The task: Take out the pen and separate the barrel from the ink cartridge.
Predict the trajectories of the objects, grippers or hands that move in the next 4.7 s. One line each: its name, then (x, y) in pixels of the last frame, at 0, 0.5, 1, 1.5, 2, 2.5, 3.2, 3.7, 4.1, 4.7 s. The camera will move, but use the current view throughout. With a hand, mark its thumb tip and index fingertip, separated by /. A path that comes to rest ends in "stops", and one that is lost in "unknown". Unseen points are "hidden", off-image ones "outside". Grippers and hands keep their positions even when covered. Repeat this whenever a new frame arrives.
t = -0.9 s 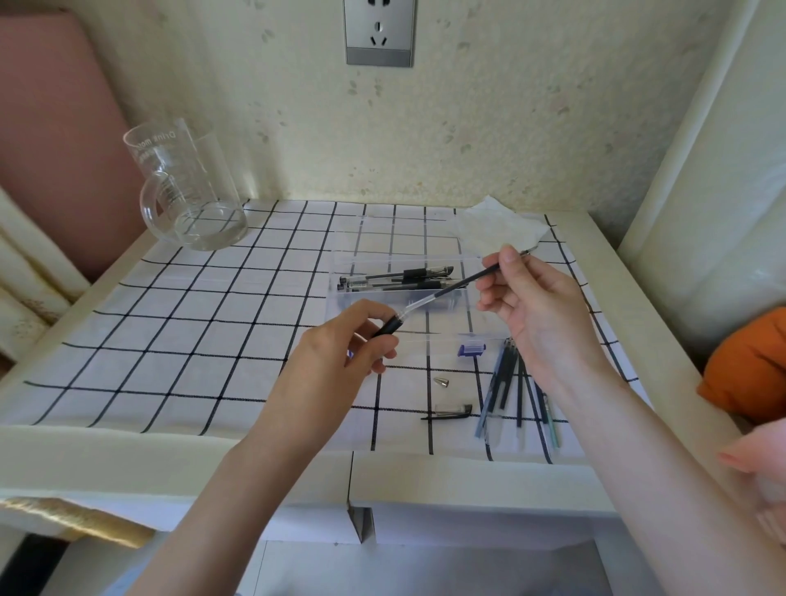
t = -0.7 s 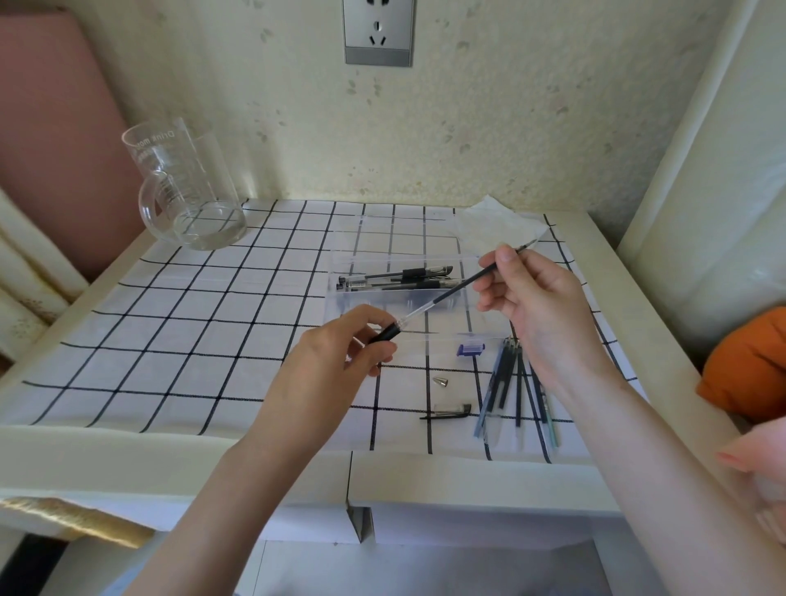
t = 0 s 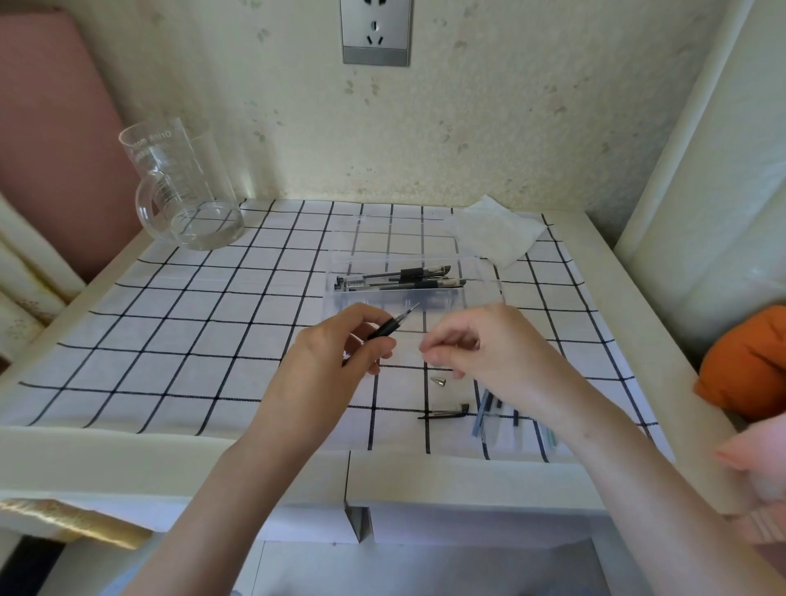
pen barrel with black grip: (376, 334) (378, 338) (382, 341) (385, 344) (395, 343) (396, 344) (390, 343) (376, 333) (381, 338) (385, 340)
silver cone pen tip: (438, 381) (443, 343) (448, 301) (416, 329) (419, 335) (416, 336) (426, 329) (414, 319) (420, 324) (426, 329)
clear pen cap with black clip: (446, 414) (446, 414) (446, 414) (446, 414) (446, 414) (446, 414) (446, 414) (446, 414) (432, 398) (443, 325)
left hand: (393, 339)/(401, 332) (392, 342)/(402, 336) (395, 346)/(403, 338) (401, 350)/(411, 342) (392, 339)/(401, 347) (400, 343)/(409, 351) (407, 347)/(400, 342) (389, 340)/(391, 335) (394, 344)/(397, 337) (401, 349)/(404, 340)
right hand: (421, 355)/(414, 354) (454, 374)/(437, 381) (450, 307)/(446, 300) (426, 327)/(418, 321) (428, 330)/(421, 329) (420, 324)/(416, 336) (425, 312)/(424, 328) (424, 355)/(434, 352) (434, 395)/(435, 390) (456, 312)/(442, 311)

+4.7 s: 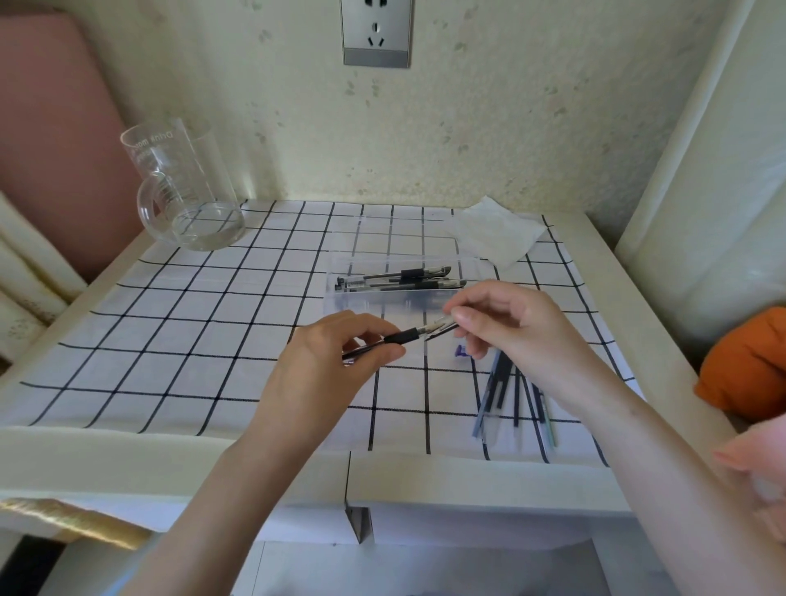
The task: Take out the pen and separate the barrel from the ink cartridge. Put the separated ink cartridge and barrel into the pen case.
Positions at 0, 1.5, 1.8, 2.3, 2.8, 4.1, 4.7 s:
pen barrel with black grip: (386, 340) (396, 290) (410, 261) (403, 275) stops
clear pen cap with black clip: (443, 326) (437, 276) (441, 258) hidden hidden hidden hidden
bunch of ink refills: (511, 396) (511, 396) (511, 396) (511, 396) (523, 373) (430, 319) (424, 344)
clear case with purple latches: (414, 347) (414, 347) (414, 347) (414, 347) (414, 347) (414, 347) (428, 329)
left hand: (402, 349)/(405, 341) (392, 296)/(408, 287) (401, 265)/(413, 256) (474, 303)/(480, 299) (564, 388)/(495, 361) (421, 315)/(421, 318) (399, 325)/(410, 323)
right hand: (457, 312)/(443, 312) (484, 290)/(473, 304) (499, 287)/(487, 302) (530, 285)/(518, 300) (550, 376)/(551, 336) (503, 360)/(494, 366) (489, 323)/(471, 315)

